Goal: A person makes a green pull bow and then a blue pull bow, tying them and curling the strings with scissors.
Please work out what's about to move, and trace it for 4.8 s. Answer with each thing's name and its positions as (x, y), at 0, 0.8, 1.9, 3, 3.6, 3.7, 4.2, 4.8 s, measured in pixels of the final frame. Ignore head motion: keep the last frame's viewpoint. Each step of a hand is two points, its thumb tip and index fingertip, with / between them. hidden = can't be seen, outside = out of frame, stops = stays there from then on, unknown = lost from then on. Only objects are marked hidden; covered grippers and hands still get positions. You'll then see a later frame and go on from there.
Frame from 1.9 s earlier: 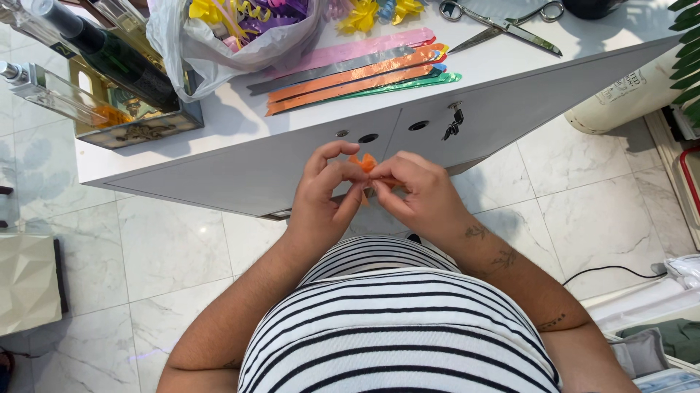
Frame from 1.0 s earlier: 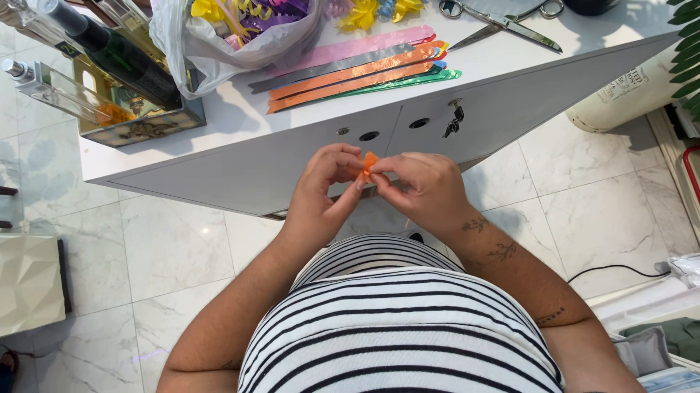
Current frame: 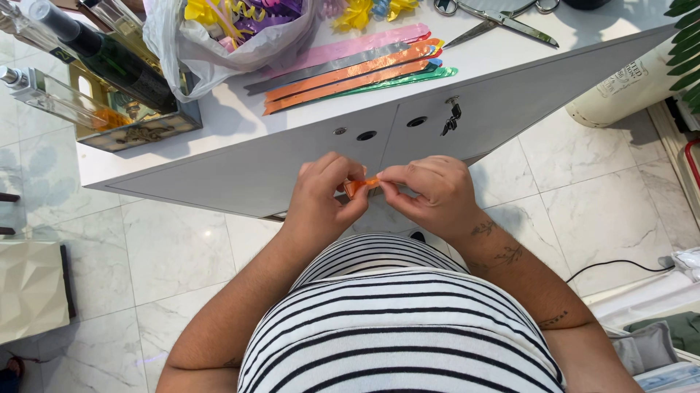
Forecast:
orange pull bow: (358, 186) (363, 187) (360, 199) (368, 185) (360, 189) (361, 192) (368, 203) (364, 214)
left hand: (368, 189)/(365, 180) (369, 189)/(368, 184) (379, 198)/(377, 198) (351, 175)/(361, 176) (336, 170)/(348, 175) (338, 170)/(350, 176) (361, 182)/(368, 180) (367, 195)/(369, 180)
right hand: (383, 176)/(380, 178) (382, 187)/(377, 175) (409, 173)/(403, 180) (424, 168)/(428, 179) (422, 185)/(431, 198) (420, 187)/(429, 201) (383, 185)/(389, 146) (376, 206)/(373, 201)

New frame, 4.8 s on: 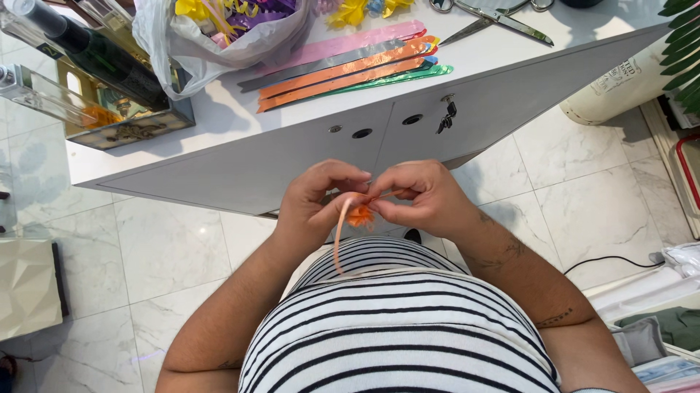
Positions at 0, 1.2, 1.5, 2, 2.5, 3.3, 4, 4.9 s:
orange pull bow: (359, 213) (369, 193) (380, 171) (402, 156) (397, 140) (424, 154) (408, 159) (379, 142)
metal scissors: (497, 16) (497, 16) (492, 13) (491, 44) (523, 58) (477, 121) (456, 139) (453, 152)
left hand: (362, 194)/(364, 178) (376, 194)/(376, 194) (378, 160)/(377, 165) (400, 146)/(400, 146) (386, 123)/(395, 128) (328, 180)/(328, 160) (424, 169)/(409, 153) (388, 147)/(385, 130)
right hand: (371, 205)/(368, 199) (390, 182)/(387, 182) (494, 40)/(487, 15) (492, 59)/(501, 49) (509, 73)/(504, 51) (439, 154)/(436, 146) (420, 156)/(419, 155) (429, 172)/(425, 168)

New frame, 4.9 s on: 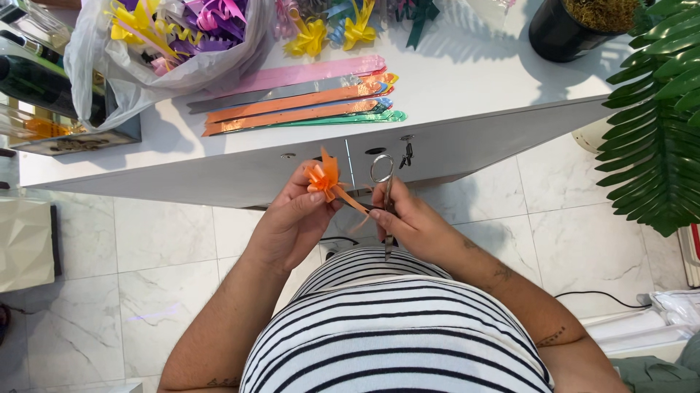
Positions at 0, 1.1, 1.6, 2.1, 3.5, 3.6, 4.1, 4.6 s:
orange pull bow: (324, 179) (329, 187) (329, 196) (332, 198) (299, 160) (287, 152) (288, 172) (297, 187)
metal scissors: (387, 204) (415, 161) (376, 186) (373, 202) (387, 236) (358, 226) (354, 213) (327, 206)
left hand: (323, 190)/(328, 169) (333, 198)/(328, 180) (330, 205)/(332, 185) (336, 209)/(333, 189) (301, 175)/(290, 175) (294, 167)/(286, 169) (300, 176)/(290, 185) (312, 194)/(306, 192)
right hand: (376, 212)/(374, 207) (383, 171)/(391, 133) (349, 203)/(340, 179) (347, 205)/(346, 201) (381, 255)/(386, 244) (358, 230)/(365, 224) (350, 194)/(356, 195) (318, 187)/(331, 192)

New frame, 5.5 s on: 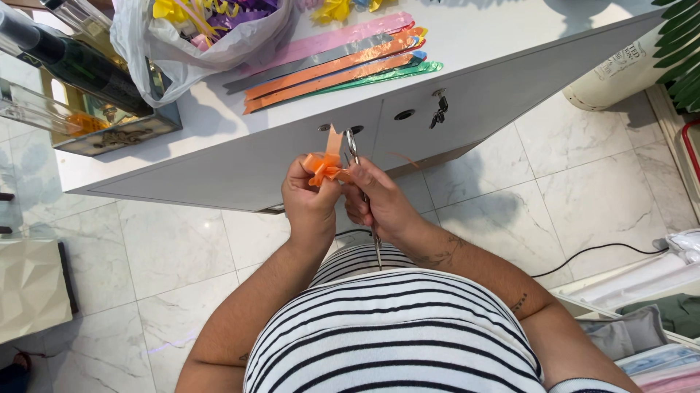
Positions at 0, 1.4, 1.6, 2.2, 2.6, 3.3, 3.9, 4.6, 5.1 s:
orange pull bow: (323, 167) (250, 138) (291, 129) (360, 91) (376, 83) (372, 27) outside outside outside
metal scissors: (362, 186) (493, 179) (471, 163) (443, 112) (450, 109) (487, 110) (506, 76) (484, 35) (508, 20)
left hand: (342, 175)/(326, 173) (259, 155)/(256, 143) (288, 144)/(286, 127) (367, 108)/(368, 93) (381, 85)/(386, 79) (361, 43)/(361, 31) outside outside outside
right hand: (355, 160)/(352, 180) (531, 145)/(484, 157) (434, 172)/(451, 141) (404, 130)/(412, 105) (429, 136)/(428, 112) (469, 135)/(459, 109) (480, 88)/(471, 54) (463, 26)/(459, 12) (442, 11)/outside

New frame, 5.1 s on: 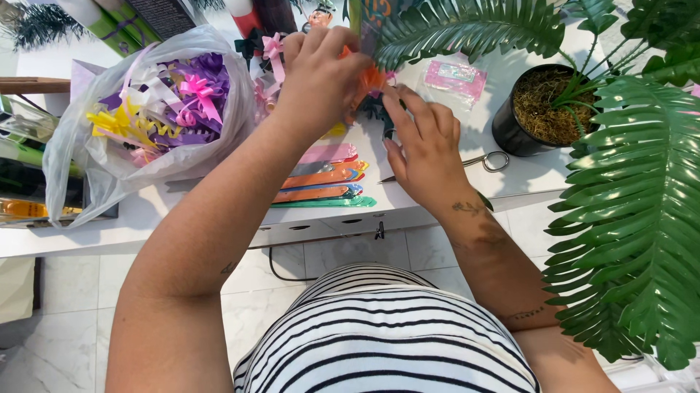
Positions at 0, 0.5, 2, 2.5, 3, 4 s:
orange pull bow: (370, 79) (364, 97) stops
orange pull bow ribbon: (312, 193) (312, 193) (272, 214) (253, 272) (232, 309) (223, 315)
left hand: (352, 81)/(365, 70) (290, 154)/(300, 149) (211, 232)/(219, 220) (236, 264)/(235, 263) (244, 302)/(247, 301) (218, 314)/(227, 293)
right hand: (391, 143)/(387, 98) (387, 130)/(382, 100) (351, 197)/(352, 196) (311, 306)/(308, 286) (243, 315)/(245, 311) (236, 347)/(225, 350)

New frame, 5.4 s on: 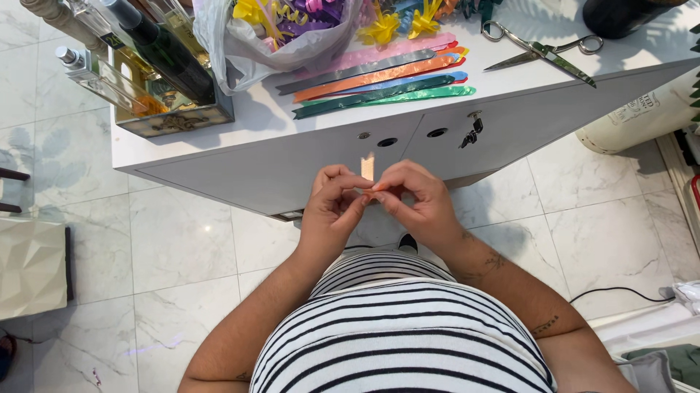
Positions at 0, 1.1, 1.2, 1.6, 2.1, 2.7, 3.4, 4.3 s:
orange pull bow ribbon: (369, 186) (360, 193) (358, 197) (359, 194) (369, 187) (367, 214) (366, 226) (372, 239)
left hand: (364, 196)/(369, 186) (359, 185)/(354, 184) (356, 187)/(353, 187) (361, 185)/(355, 186) (370, 189)/(364, 187) (376, 201)/(367, 203) (369, 216)/(365, 223) (375, 226)/(374, 234)
right hand: (377, 192)/(374, 190) (358, 184)/(357, 184) (354, 186)/(353, 186) (357, 178)/(356, 178) (366, 167)/(363, 165) (390, 99)/(390, 105) (410, 55)/(414, 62) (491, 120)/(501, 111)

